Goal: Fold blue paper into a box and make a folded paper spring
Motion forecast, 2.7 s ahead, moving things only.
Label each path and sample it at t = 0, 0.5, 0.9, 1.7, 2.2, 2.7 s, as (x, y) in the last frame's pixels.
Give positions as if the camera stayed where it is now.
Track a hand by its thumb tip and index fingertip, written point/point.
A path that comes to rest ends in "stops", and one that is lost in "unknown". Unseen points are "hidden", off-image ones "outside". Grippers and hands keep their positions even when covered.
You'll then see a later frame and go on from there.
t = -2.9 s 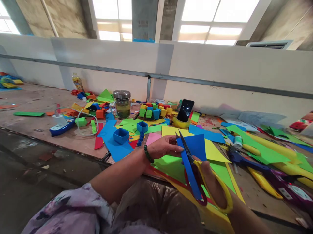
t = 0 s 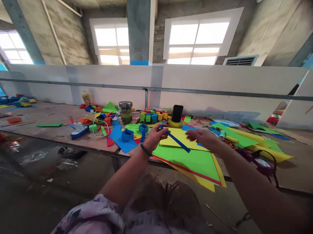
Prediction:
narrow blue paper strip: (176, 140) (171, 171) (184, 180) (174, 189) (188, 182) (186, 193)
left hand: (168, 128)/(167, 127) (181, 174)/(178, 172) (160, 150)/(163, 154) (182, 188)/(176, 190) (173, 185)/(167, 190) (173, 191)/(169, 200)

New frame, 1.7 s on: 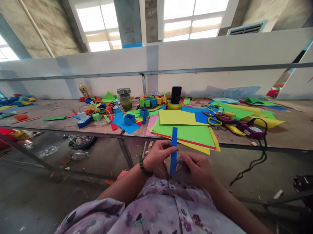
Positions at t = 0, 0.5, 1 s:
narrow blue paper strip: (174, 151) (186, 146) (185, 153)
left hand: (181, 149)/(176, 153) (173, 148)/(169, 155) (173, 153)/(171, 160)
right hand: (180, 152)/(184, 164) (195, 142)/(195, 147) (188, 154)/(190, 150)

